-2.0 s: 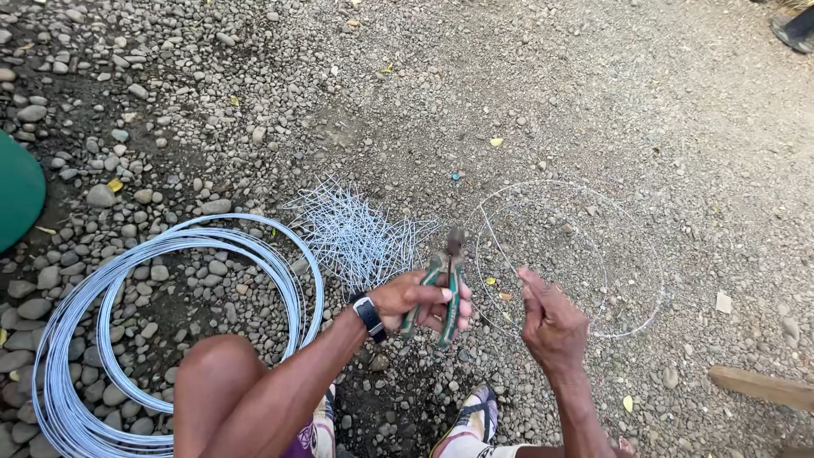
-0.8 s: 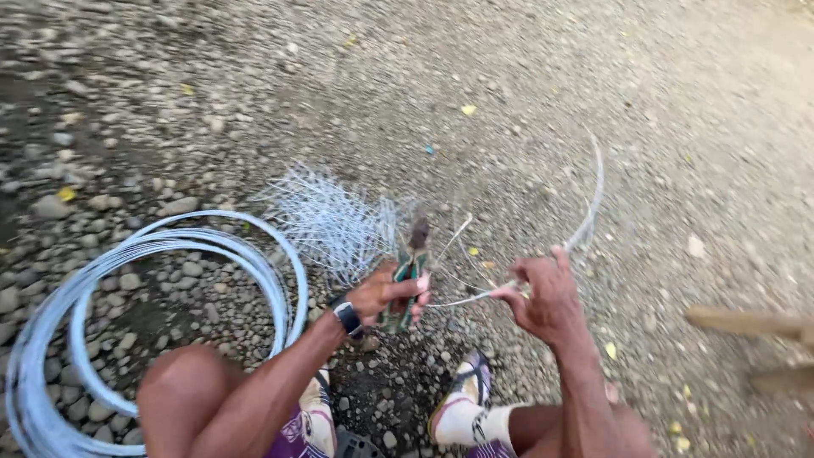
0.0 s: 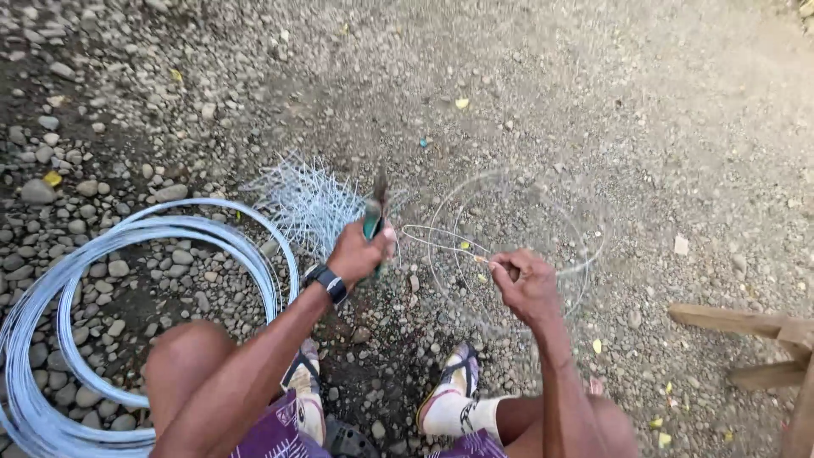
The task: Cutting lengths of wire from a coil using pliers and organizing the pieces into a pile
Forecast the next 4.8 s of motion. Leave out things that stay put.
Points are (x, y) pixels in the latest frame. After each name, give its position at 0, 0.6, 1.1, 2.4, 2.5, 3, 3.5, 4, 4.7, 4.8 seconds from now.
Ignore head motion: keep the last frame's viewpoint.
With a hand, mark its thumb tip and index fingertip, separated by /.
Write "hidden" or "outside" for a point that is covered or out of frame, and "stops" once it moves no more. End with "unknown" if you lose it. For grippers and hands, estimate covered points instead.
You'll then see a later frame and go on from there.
green-handled cutting pliers: (376, 216) (419, 264) (415, 270) (381, 255) (394, 255) (399, 247) (400, 257) (397, 240) (439, 278) (435, 278)
long curled single strand of wire: (560, 272) (528, 178) (511, 169) (502, 227) (515, 230) (526, 218) (562, 274) (570, 262) (545, 314) (542, 314)
left hand: (392, 234)/(388, 242) (412, 292)/(403, 289) (414, 293)/(401, 293) (396, 273)/(391, 272) (413, 267)/(416, 264) (415, 241)/(423, 250) (418, 265)/(417, 271) (405, 256)/(406, 264) (434, 300)/(429, 296) (435, 298)/(427, 295)
right hand: (493, 268)/(493, 263) (453, 249)/(452, 247) (439, 262)/(438, 261) (476, 276)/(467, 279) (469, 280)/(457, 281) (439, 287)/(427, 291) (473, 304)/(500, 284) (495, 278)/(500, 274) (479, 265)/(475, 260) (474, 264)/(471, 262)

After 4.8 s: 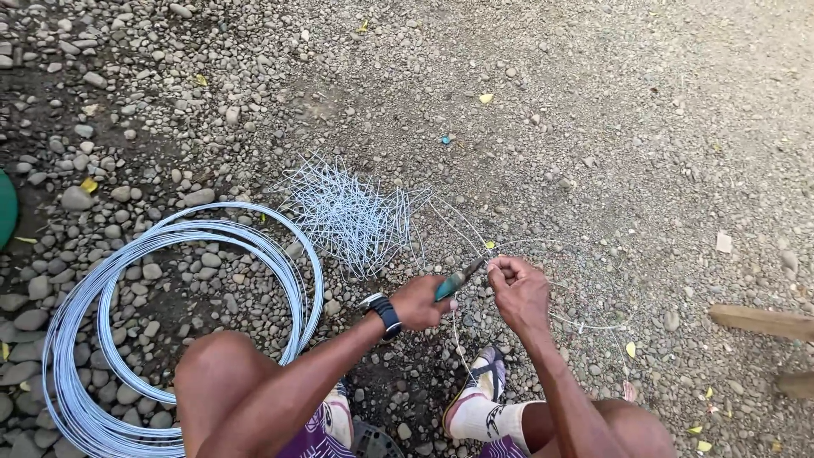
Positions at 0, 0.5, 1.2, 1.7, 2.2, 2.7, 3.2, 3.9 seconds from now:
green-handled cutting pliers: (454, 282) (421, 265) (369, 249) (412, 256) (403, 263) (412, 255) (452, 298) (455, 295)
long curled single strand of wire: (566, 322) (557, 296) (584, 325) (525, 258) (499, 308) (519, 283) (571, 303) (561, 317)
left hand: (453, 303)/(445, 299) (430, 289)/(422, 298) (380, 266)/(378, 265) (427, 252)/(443, 257) (418, 266)/(419, 271) (433, 261)/(430, 270) (454, 325)/(439, 323) (465, 311)/(450, 318)
right hand: (494, 269)/(490, 266) (482, 277)/(476, 273) (507, 269)/(503, 276) (463, 301)/(458, 302) (509, 310)/(519, 311) (526, 286)/(531, 283) (502, 272)/(498, 270) (486, 277)/(479, 278)

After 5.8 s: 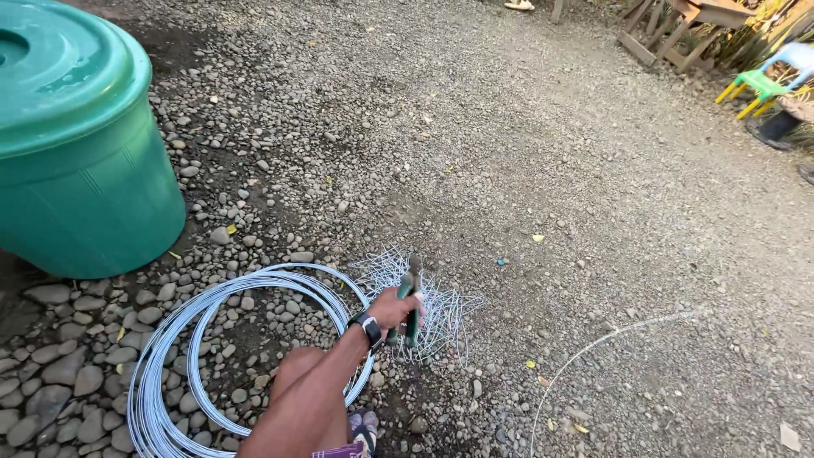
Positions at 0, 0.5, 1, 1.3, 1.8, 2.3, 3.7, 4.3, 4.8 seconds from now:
green-handled cutting pliers: (410, 293) (391, 277) (401, 279) (413, 290) (439, 341) (482, 350) (506, 391) (489, 368) (486, 372)
long curled single strand of wire: hidden hidden (568, 300) (639, 243) (534, 357) (602, 305) (678, 353) (612, 327) (612, 308)
left hand: (420, 295)/(420, 304) (399, 271)/(402, 279) (409, 272)/(413, 282) (425, 284)/(427, 297) (455, 355)/(454, 353) (500, 348)/(502, 356) (518, 412)/(500, 426) (487, 391)/(480, 392) (483, 390)/(470, 393)

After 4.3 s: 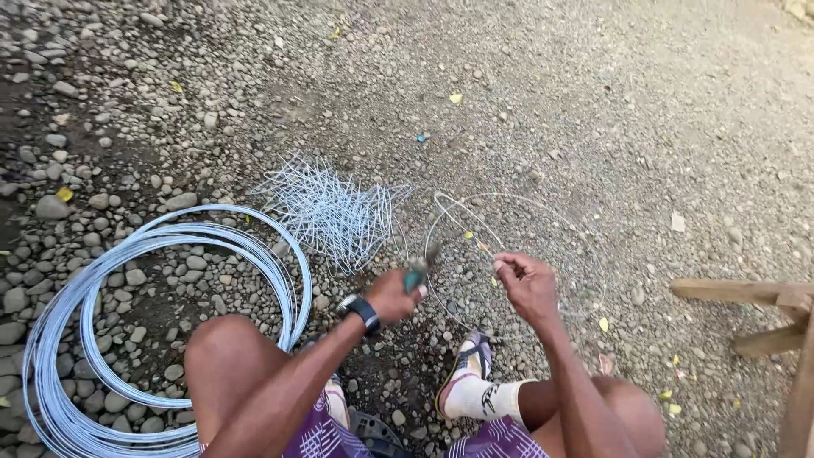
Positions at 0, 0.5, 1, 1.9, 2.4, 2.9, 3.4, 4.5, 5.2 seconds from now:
green-handled cutting pliers: (417, 274) (416, 277) (416, 278) (352, 250) (385, 248) (389, 247) (338, 253) (361, 258) (390, 252)
long curled single strand of wire: (528, 201) (526, 180) (530, 176) (572, 294) (516, 241) (535, 237) (579, 253) (470, 219) (447, 274)
left hand: (419, 296)/(413, 298) (416, 296)/(405, 301) (418, 293)/(406, 299) (343, 269)/(338, 263) (380, 269)/(385, 262) (401, 258)/(403, 261) (352, 235)/(357, 237) (380, 249)/(384, 254) (407, 246)/(411, 250)
right hand: (497, 268)/(492, 260) (454, 255)/(451, 252) (441, 262)/(438, 263) (474, 297)/(488, 314) (528, 263)/(520, 259) (549, 254)/(544, 246) (649, 199)/(634, 204) (487, 239)/(475, 233) (454, 284)/(449, 281)

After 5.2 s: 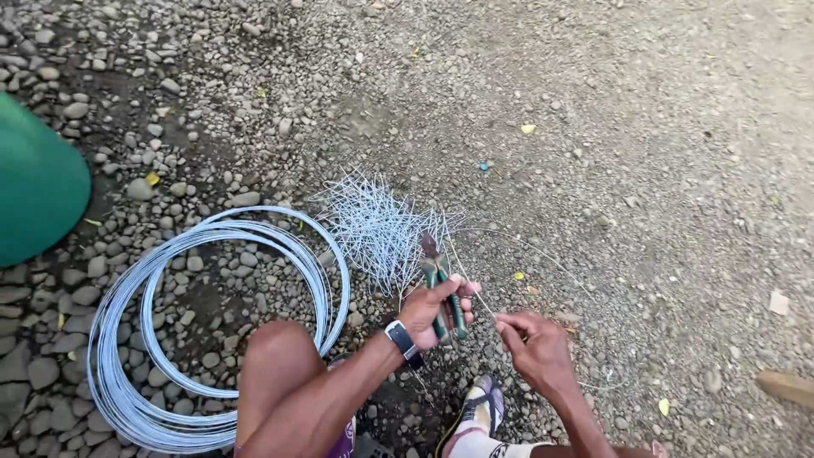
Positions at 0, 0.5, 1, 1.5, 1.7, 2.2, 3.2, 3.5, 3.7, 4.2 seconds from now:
green-handled cutting pliers: (439, 282) (430, 281) (422, 278) (458, 322) (435, 285) (464, 325) (465, 321) (406, 290) (399, 280) (431, 284)
long curled single strand of wire: (493, 316) (478, 322) (516, 331) (628, 290) (622, 291) (522, 295) (568, 370) (495, 326) (495, 345) (516, 298)
left hand: (457, 280)/(460, 283) (445, 271)/(454, 282) (440, 289)/(440, 289) (466, 341)/(456, 351) (454, 299)/(451, 307) (460, 348)/(452, 342) (464, 343)/(453, 341) (415, 314)/(403, 307) (387, 288)/(382, 285) (451, 295)/(447, 286)
right hand: (500, 327)/(494, 323) (485, 333)/(478, 327) (529, 339)/(536, 340) (528, 331)/(549, 312) (543, 317)/(546, 314) (530, 307)/(525, 303) (496, 317)/(490, 318) (519, 331)/(513, 344) (525, 349)/(513, 359) (532, 320)/(522, 324)

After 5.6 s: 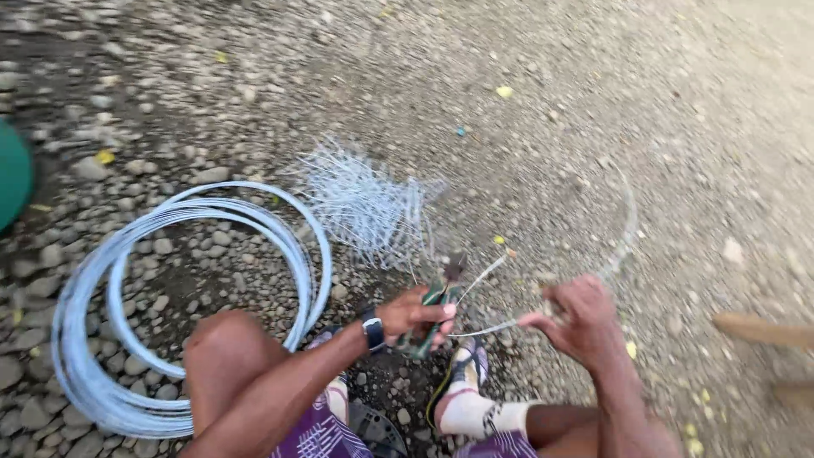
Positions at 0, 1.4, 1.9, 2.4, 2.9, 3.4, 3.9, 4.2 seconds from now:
green-handled cutting pliers: (438, 303) (451, 297) (402, 262) (383, 236) (420, 282) (411, 276) (438, 312) (409, 256)
long curled single strand of wire: (608, 267) (557, 328) (475, 290) (510, 264) (449, 275) (451, 316) (595, 264) (525, 280)
left hand: (453, 313)/(446, 318) (454, 315)/(441, 316) (415, 284)/(400, 282) (382, 256)/(378, 250) (439, 284)/(440, 287) (427, 270)/(428, 274) (455, 326)/(437, 339) (425, 264)/(421, 271)
right hand: (519, 320)/(544, 302) (483, 289)/(474, 283) (496, 299)/(486, 298) (530, 283)/(521, 281) (458, 297)/(466, 294) (460, 332)/(465, 341) (511, 310)/(537, 293) (522, 291)/(532, 288)

